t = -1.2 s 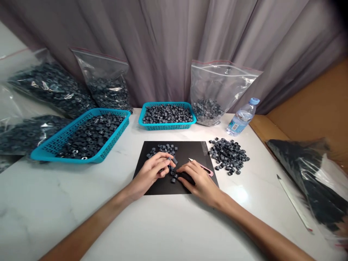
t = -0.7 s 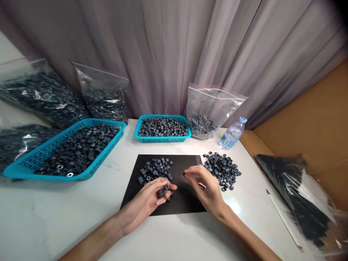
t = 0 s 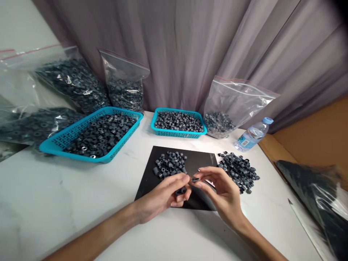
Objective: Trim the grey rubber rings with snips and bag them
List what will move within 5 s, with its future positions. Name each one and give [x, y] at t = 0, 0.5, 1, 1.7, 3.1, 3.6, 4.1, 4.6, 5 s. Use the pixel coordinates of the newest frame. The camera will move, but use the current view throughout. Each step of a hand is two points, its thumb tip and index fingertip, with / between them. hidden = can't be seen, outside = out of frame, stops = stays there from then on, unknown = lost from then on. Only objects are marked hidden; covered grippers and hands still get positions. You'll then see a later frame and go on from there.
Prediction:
handful of grey rubber rings: [181, 191] [181, 190] [181, 183] [176, 178] [177, 188] [179, 190] [179, 190] [161, 170] [169, 187]
left hand: [190, 176]/[191, 187] [189, 176]/[190, 185] [186, 174]/[184, 180] [182, 172]/[186, 172] [186, 171]/[187, 188] [186, 171]/[189, 191] [189, 176]/[190, 190] [169, 159]/[166, 170] [178, 171]/[180, 182]
right hand: [198, 185]/[201, 171] [195, 184]/[198, 171] [190, 190]/[188, 183] [193, 181]/[190, 179] [196, 183]/[189, 176] [198, 180]/[190, 175] [191, 187]/[185, 180] [184, 187]/[186, 181] [189, 184]/[187, 185]

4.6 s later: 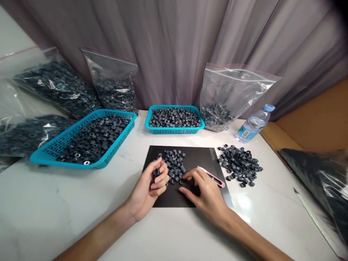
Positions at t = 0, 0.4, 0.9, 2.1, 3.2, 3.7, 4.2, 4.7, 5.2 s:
handful of grey rubber rings: [157, 173] [166, 189] [162, 181] [171, 187] [175, 189] [175, 189] [176, 190] [178, 190] [179, 190]
left hand: [165, 160]/[162, 172] [175, 172]/[177, 183] [169, 165]/[173, 175] [180, 171]/[182, 180] [182, 173]/[189, 180] [181, 171]/[189, 180] [186, 182]/[191, 185] [190, 193]/[191, 188] [192, 194]/[193, 187]
right hand: [183, 187]/[184, 180] [187, 185]/[184, 185] [183, 184]/[178, 178] [187, 179]/[185, 180] [199, 175]/[197, 172] [190, 192]/[180, 188] [198, 183]/[193, 179] stops

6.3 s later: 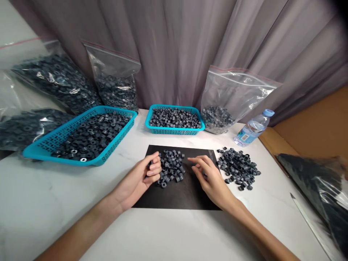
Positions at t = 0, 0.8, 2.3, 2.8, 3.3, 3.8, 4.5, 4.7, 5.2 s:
handful of grey rubber rings: [151, 166] [162, 183] [170, 181] [168, 183] [169, 182] [166, 180] [166, 181] stops
left hand: [162, 155]/[155, 165] [173, 164]/[175, 177] [174, 165]/[177, 180] [173, 165]/[177, 179] [174, 166]/[179, 183] [172, 164]/[179, 173] [171, 166]/[178, 174] [171, 166]/[175, 174] [167, 169]/[174, 170]
right hand: [194, 168]/[187, 161] [176, 175]/[175, 173] [187, 161]/[186, 162] [177, 173]/[178, 177] [175, 175]/[178, 179] [185, 150]/[184, 150] [172, 164]/[171, 170] [167, 172]/[171, 185] [169, 167]/[169, 166]

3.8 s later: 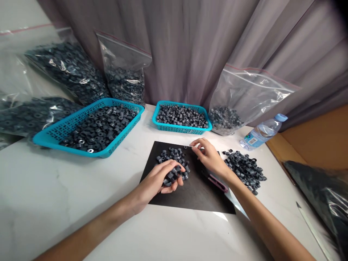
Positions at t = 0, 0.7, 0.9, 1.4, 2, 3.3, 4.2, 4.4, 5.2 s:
left hand: [179, 161]/[185, 171] [178, 163]/[185, 171] [177, 162]/[182, 171] [173, 165]/[181, 167] [176, 165]/[182, 172] [175, 163]/[178, 168] [177, 162]/[183, 168] [176, 162]/[184, 170] [183, 160]/[189, 172]
right hand: [192, 148]/[190, 148] [181, 161]/[178, 167] [175, 169]/[178, 181] [177, 164]/[176, 162] [186, 152]/[186, 155] [178, 176]/[172, 174] [183, 170]/[181, 168] [194, 153]/[193, 158] [207, 175]/[205, 170]

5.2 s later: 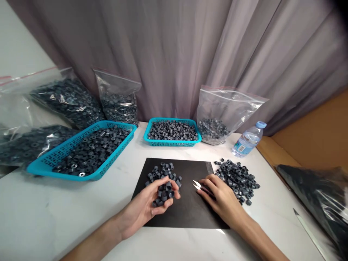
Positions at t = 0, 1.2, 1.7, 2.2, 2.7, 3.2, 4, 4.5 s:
handful of grey rubber rings: [164, 194] [177, 208] hidden hidden hidden hidden hidden hidden
left hand: [172, 177]/[178, 189] [183, 188]/[189, 199] [205, 119]/[202, 130] [234, 100]/[232, 98] [226, 99]/[227, 96] unknown
right hand: [201, 190]/[199, 185] [211, 209]/[204, 197] [204, 182]/[199, 180] [200, 182]/[198, 183] [197, 182]/[197, 182] [198, 183]/[198, 184] [201, 186]/[199, 187] [191, 187]/[187, 180]

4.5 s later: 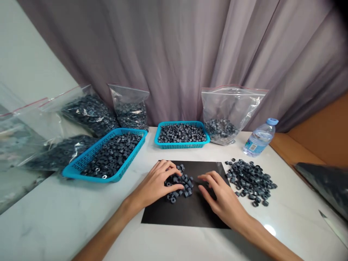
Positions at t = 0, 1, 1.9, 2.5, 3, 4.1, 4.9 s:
left hand: [182, 186]/[181, 179] [191, 182]/[193, 183] [184, 173]/[199, 180] [187, 178]/[200, 182] [189, 182]/[199, 182] [185, 180]/[201, 183] [186, 175]/[203, 187]
right hand: [202, 187]/[198, 180] [199, 191]/[197, 189] [203, 195]/[199, 192] [205, 194]/[202, 191] [206, 192]/[203, 188] [207, 190]/[203, 187] [203, 205]/[194, 189]

